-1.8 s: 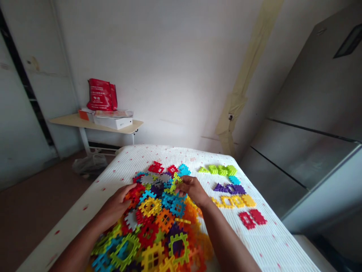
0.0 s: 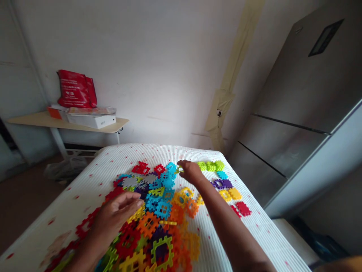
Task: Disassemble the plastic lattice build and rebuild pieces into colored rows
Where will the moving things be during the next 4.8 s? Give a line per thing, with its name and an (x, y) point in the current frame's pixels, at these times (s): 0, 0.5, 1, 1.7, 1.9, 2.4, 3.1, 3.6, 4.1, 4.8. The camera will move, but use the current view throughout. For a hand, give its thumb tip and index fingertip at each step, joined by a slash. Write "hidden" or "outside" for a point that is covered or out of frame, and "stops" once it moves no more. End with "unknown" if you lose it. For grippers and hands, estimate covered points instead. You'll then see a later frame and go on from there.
lime green triangular lattice piece: (180, 169) (190, 165) (190, 166) (190, 167) (190, 167) (190, 167) (190, 167) (190, 167) (190, 167) hidden
lime green triangular lattice piece: (157, 192) (157, 192) (157, 192) (157, 192) (155, 191) (153, 187) (135, 193) (137, 192) (133, 199) (181, 167)
left hand: (143, 200)/(141, 198) (141, 201)/(139, 199) (141, 200)/(139, 199) (138, 198)/(136, 197) (137, 199)/(136, 197) (138, 195)/(138, 196) (141, 200)/(141, 198) (133, 196)/(134, 199) (135, 195)/(132, 199) (132, 194)/(133, 192)
right hand: (182, 174)/(178, 166) (191, 168)/(191, 164) unknown

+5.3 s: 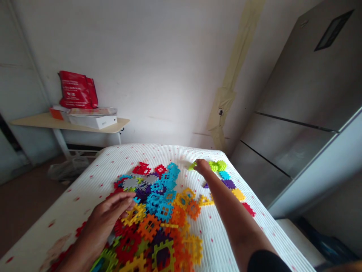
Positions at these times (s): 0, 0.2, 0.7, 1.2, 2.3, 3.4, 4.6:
lime green square lattice frame: hidden hidden hidden hidden (137, 184) (151, 197) (136, 190)
left hand: (134, 196)/(134, 195) (134, 197)/(135, 195) (133, 197)/(134, 195) (125, 194)/(125, 193) (113, 205)/(119, 195) (125, 201)/(128, 193) (129, 196)/(129, 198)
right hand: (196, 168)/(195, 165) (195, 169)/(195, 165) (195, 170)/(194, 166) (195, 168)/(195, 165) (145, 185)/(139, 186) (153, 192)/(151, 190) (151, 193)/(150, 189)

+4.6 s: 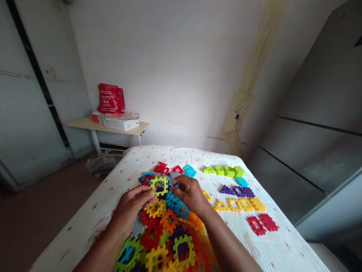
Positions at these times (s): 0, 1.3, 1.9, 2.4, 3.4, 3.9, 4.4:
lime green square lattice frame: (160, 185) (164, 190) (211, 170) (231, 163) (232, 167) hidden hidden
left hand: (155, 190)/(154, 192) (158, 192)/(158, 190) (159, 189)/(158, 189) (158, 191)/(156, 190) (157, 190)/(155, 191) (145, 190)/(147, 189) (144, 203)/(150, 196)
right hand: (173, 190)/(172, 186) (163, 200)/(166, 180) (211, 177)/(210, 165) (232, 168)/(230, 159) (232, 173)/(228, 165) (218, 170)/(212, 162) (155, 193)/(145, 189)

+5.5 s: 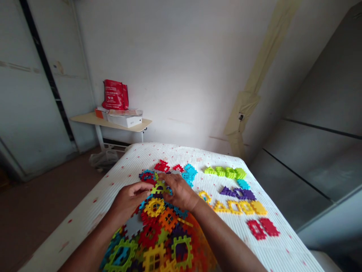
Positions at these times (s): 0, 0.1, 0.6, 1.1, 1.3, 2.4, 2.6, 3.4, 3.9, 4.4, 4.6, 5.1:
lime green triangular lattice piece: (159, 188) (160, 188) (163, 191) (210, 168) (210, 168) hidden hidden hidden hidden hidden hidden hidden
lime green triangular lattice piece: (160, 177) (160, 177) (160, 177) (160, 177) (160, 177) (156, 175) (156, 177) (158, 188) (214, 167) (211, 168) stops
left hand: (152, 191)/(154, 189) (153, 190)/(153, 189) (159, 194)/(158, 195) (156, 189)/(155, 188) (155, 190)/(154, 189) (145, 183)/(144, 182) (145, 183)/(145, 182) (156, 190)/(153, 189) stops
right hand: (165, 194)/(157, 176) (164, 195)/(158, 178) (164, 199)/(163, 186) (214, 170)/(210, 164) (214, 171)/(209, 165) (152, 179)/(159, 172) unknown

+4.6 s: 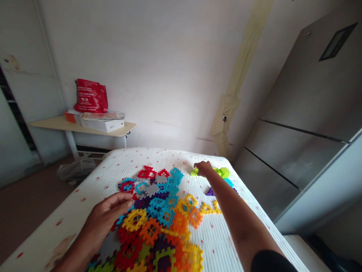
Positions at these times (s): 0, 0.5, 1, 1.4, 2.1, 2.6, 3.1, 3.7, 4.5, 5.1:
lime green square lattice frame: outside outside outside outside outside outside (139, 230) (163, 219) (185, 192) (218, 171)
left hand: (133, 200)/(132, 198) (134, 201)/(133, 199) (134, 201)/(132, 199) (130, 197)/(129, 196) (107, 229)/(113, 229) outside (138, 244)/(139, 231) (161, 225)/(157, 226) (159, 225)/(155, 218) (154, 224)/(154, 219)
right hand: (199, 174)/(195, 168) (199, 175)/(193, 169) (199, 174)/(193, 170) (196, 174)/(190, 167) (196, 264)/(190, 264) (193, 262)/(194, 262) (195, 256)/(196, 263) (171, 252)/(177, 226) (187, 203)/(190, 191) (217, 172)/(219, 171)

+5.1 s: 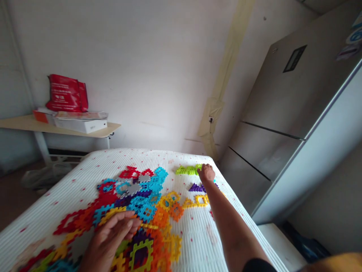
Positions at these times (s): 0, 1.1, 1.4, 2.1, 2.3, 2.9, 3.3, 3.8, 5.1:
lime green square lattice frame: (141, 256) (141, 256) (139, 254) (141, 222) (137, 217) (137, 215) (136, 214) (197, 168) hidden
left hand: (131, 219)/(133, 216) (109, 219)/(111, 212) (133, 229)/(137, 228) (136, 225)/(132, 229) (131, 221)/(128, 210) (132, 221)/(126, 227) (131, 223)/(125, 228) (131, 220)/(128, 219) (121, 218)/(121, 217)
right hand: (200, 169)/(202, 168) (158, 243)/(155, 226) outside/(140, 260) (151, 215)/(151, 210) (152, 218)/(150, 217) (131, 233)/(140, 211) (133, 232)/(139, 207) (198, 170)/(200, 168) (191, 168)/(191, 166)

